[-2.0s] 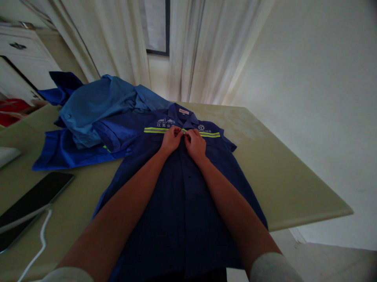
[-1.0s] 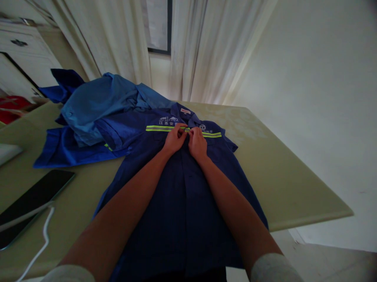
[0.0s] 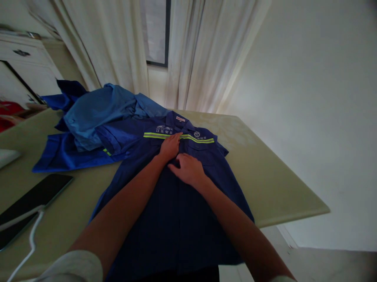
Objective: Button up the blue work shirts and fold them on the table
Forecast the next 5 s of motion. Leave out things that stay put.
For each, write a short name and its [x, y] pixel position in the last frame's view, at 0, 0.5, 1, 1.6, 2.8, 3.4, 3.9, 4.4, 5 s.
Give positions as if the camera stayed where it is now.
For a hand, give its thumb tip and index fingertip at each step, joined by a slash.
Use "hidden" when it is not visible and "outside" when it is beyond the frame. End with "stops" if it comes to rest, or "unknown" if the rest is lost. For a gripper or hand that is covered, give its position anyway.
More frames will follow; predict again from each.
left hand: [178, 142]/[182, 135] [179, 157]/[181, 154] [178, 159]/[180, 157] [180, 157]/[182, 157] [180, 157]/[182, 158] [183, 157]/[184, 157] [180, 159]/[182, 156] stops
right hand: [168, 164]/[176, 163] [182, 165]/[181, 162] [185, 162]/[183, 158] [187, 157]/[184, 154] [186, 156]/[183, 159] [185, 159]/[184, 159] [184, 159]/[185, 158] [184, 159]/[185, 155] [184, 160]/[182, 160]

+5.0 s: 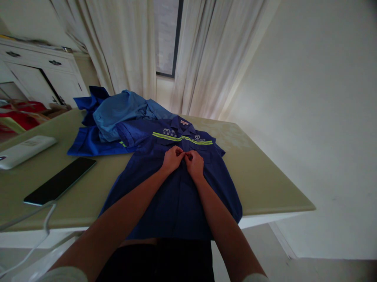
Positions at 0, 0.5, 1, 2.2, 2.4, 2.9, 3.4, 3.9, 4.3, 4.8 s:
left hand: [184, 153]/[183, 153] [182, 154]/[181, 151] [183, 150]/[183, 150] [177, 153]/[181, 146] [177, 152]/[180, 147] [179, 160]/[181, 159] [185, 169]/[186, 171] stops
right hand: [186, 155]/[185, 155] [186, 155]/[185, 156] [188, 152]/[185, 154] [174, 173]/[179, 171] [181, 178]/[180, 173] [193, 170]/[190, 165] [191, 170]/[190, 166] [190, 169]/[189, 169] stops

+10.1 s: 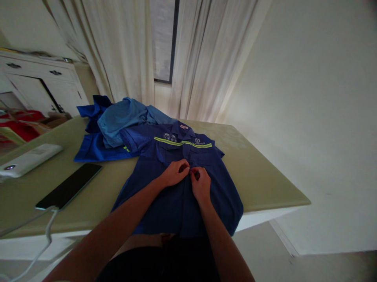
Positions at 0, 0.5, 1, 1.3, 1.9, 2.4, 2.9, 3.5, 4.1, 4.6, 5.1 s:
left hand: [189, 170]/[189, 170] [191, 169]/[187, 174] [189, 170]/[187, 174] [192, 170]/[187, 174] [189, 168]/[186, 171] [190, 166]/[184, 170] [189, 166]/[186, 171] [186, 173]/[186, 169] [184, 167]/[188, 163] [186, 196]/[191, 191] [182, 195]/[185, 195]
right hand: [192, 172]/[191, 171] [193, 173]/[191, 172] [191, 173]/[189, 173] [192, 173]/[190, 172] [191, 172]/[189, 173] [189, 171]/[188, 173] [190, 170]/[189, 172] [189, 170]/[189, 173] [183, 192]/[188, 190] [198, 186]/[196, 185] [184, 195]/[187, 196]

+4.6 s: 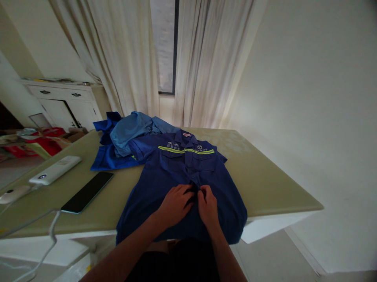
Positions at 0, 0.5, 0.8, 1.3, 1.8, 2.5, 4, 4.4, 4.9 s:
left hand: [189, 201]/[194, 196] [186, 200]/[188, 200] [183, 202]/[187, 201] [186, 202]/[188, 201] [187, 202]/[189, 202] [186, 201]/[191, 203] [188, 202]/[187, 201] [188, 201]/[187, 202] [187, 196]/[189, 194]
right hand: [200, 191]/[198, 190] [186, 199]/[190, 200] [182, 207]/[189, 201] [194, 201]/[192, 198] [193, 200]/[193, 202] [192, 199]/[191, 204] [189, 203]/[189, 203] stops

